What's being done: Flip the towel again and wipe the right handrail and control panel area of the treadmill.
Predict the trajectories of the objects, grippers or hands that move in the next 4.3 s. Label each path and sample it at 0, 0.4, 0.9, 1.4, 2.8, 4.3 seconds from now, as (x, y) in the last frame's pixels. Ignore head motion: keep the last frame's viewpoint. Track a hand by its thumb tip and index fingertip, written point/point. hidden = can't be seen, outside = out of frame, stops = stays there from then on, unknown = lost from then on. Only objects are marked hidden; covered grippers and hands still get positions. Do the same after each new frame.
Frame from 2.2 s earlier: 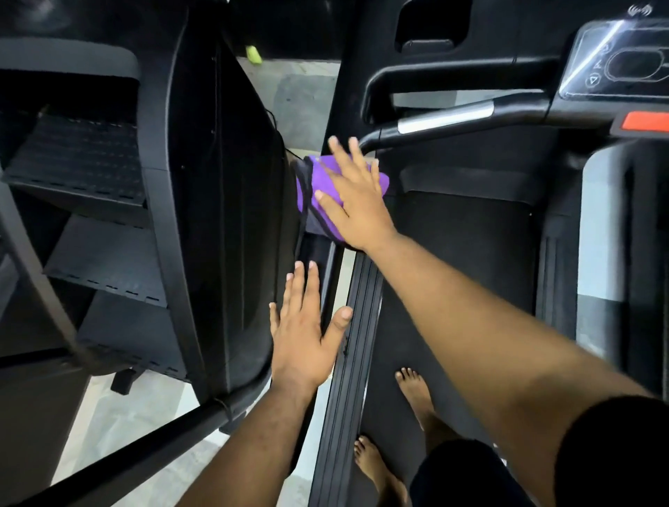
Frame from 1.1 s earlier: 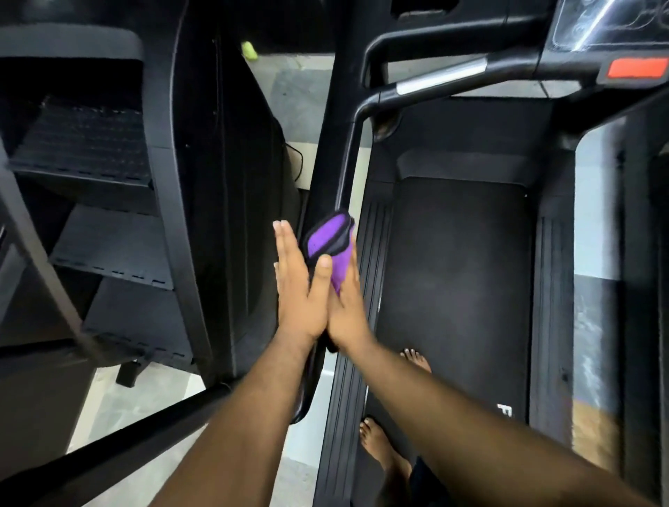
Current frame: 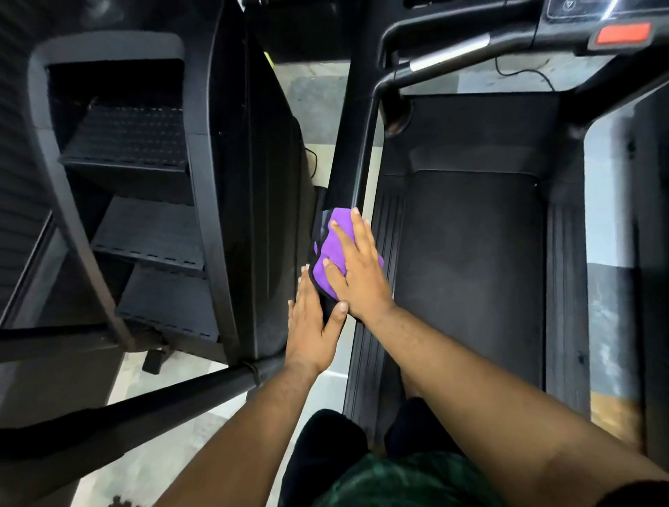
purple and dark gray towel: (337, 251) (334, 252) (304, 344) (239, 442) (321, 319) (327, 289)
left hand: (343, 297)/(311, 265) (348, 302)/(315, 262) (306, 369)/(311, 328) (231, 457)/(233, 390) (316, 238)/(327, 215) (322, 204)/(334, 177)
right hand: (327, 259)/(335, 222) (331, 258)/(336, 222) (293, 364)/(309, 328) (232, 462)/(259, 411) (297, 320)/(303, 279) (307, 292)/(312, 256)

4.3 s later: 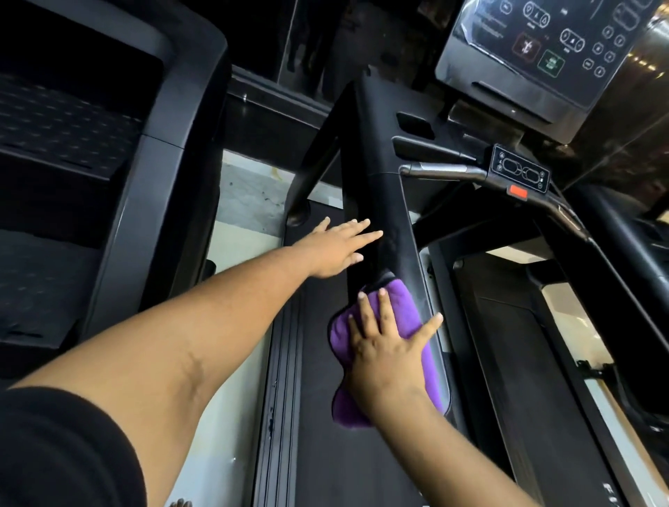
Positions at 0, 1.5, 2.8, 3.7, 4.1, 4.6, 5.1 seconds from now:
purple and dark gray towel: (383, 347) (391, 283) (368, 267) (376, 221) (371, 229) (372, 202) (372, 185)
left hand: (356, 254)/(376, 230) (400, 229)/(411, 208) (395, 201)/(406, 191) (389, 173)/(401, 161) (388, 169)/(402, 159) (386, 155)/(399, 152) (385, 150)/(398, 149)
right hand: (351, 355)/(353, 310) (360, 279)/(385, 232) (336, 278)/(343, 241) (354, 221)/(374, 184) (341, 232)/(349, 198) (353, 202)/(372, 168) (353, 181)/(372, 153)

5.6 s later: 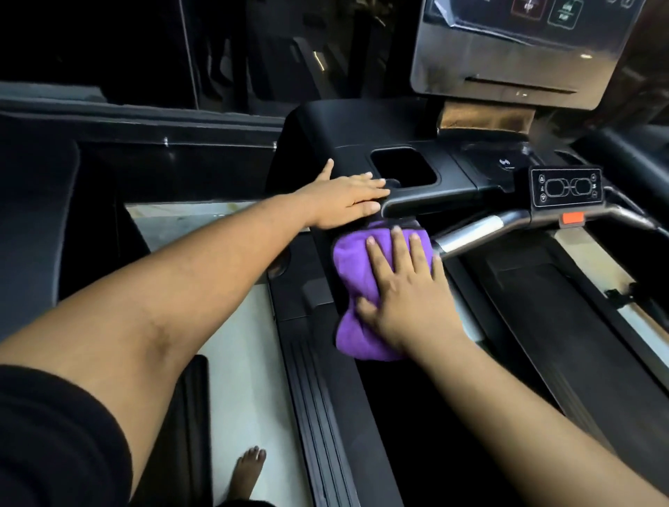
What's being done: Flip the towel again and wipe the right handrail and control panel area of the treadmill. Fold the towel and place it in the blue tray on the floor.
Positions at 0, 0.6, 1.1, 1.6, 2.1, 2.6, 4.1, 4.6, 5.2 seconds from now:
purple and dark gray towel: (380, 291) (368, 277) (353, 227) (349, 275) (406, 260) (381, 263) (499, 489) outside hidden
left hand: (374, 206)/(386, 193) (344, 176)/(356, 160) (347, 160)/(355, 142) (342, 183)/(355, 155) (379, 209)/(400, 184) (391, 213)/(403, 187) (503, 411)/(475, 351) outside unknown
right hand: (358, 297)/(375, 239) (349, 291)/(363, 235) (335, 232)/(351, 183) (333, 298)/(337, 246) (390, 244)/(425, 217) (356, 260)/(391, 211) (486, 501)/(529, 397) outside unknown

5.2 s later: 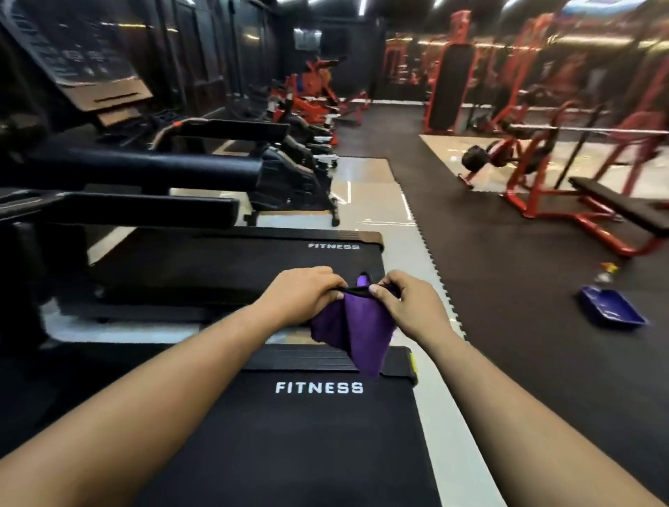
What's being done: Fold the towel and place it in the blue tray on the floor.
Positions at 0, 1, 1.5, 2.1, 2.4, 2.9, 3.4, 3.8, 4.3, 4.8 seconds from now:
purple and dark gray towel: (355, 322) (566, 360) outside outside outside outside outside outside outside outside
left hand: (344, 290)/(348, 282) (557, 286)/(544, 291) outside outside outside outside outside outside outside outside
right hand: (373, 286)/(382, 293) (656, 363)/outside outside outside outside outside outside outside outside outside

